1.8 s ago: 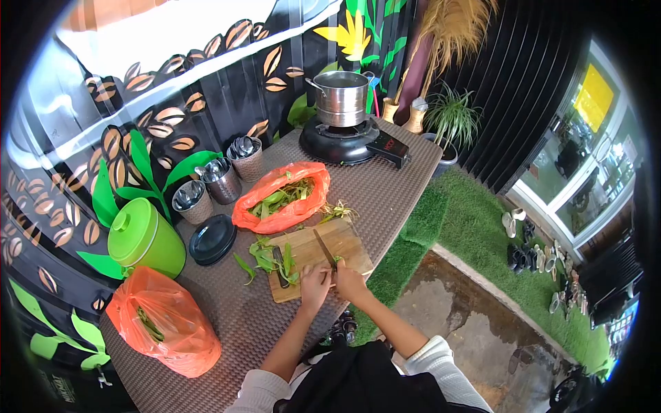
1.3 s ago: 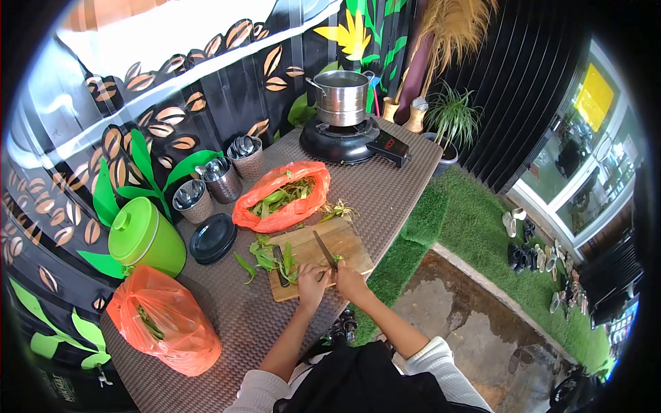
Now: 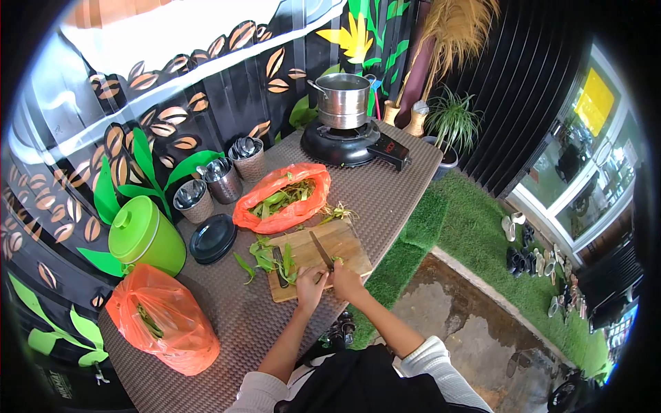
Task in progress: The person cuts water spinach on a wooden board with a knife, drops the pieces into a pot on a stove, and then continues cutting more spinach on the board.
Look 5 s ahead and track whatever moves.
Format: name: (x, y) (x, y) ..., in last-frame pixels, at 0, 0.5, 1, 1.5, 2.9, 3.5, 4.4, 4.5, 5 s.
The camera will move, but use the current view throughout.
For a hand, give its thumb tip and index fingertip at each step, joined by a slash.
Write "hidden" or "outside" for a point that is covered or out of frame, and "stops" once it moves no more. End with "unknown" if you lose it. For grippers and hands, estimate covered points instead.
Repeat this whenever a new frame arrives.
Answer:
right hand: (332, 271)/(338, 265) (330, 272)/(337, 268) (331, 277)/(337, 273) (334, 277)/(342, 271) (343, 274)/(351, 270) (337, 279)/(343, 275) stops

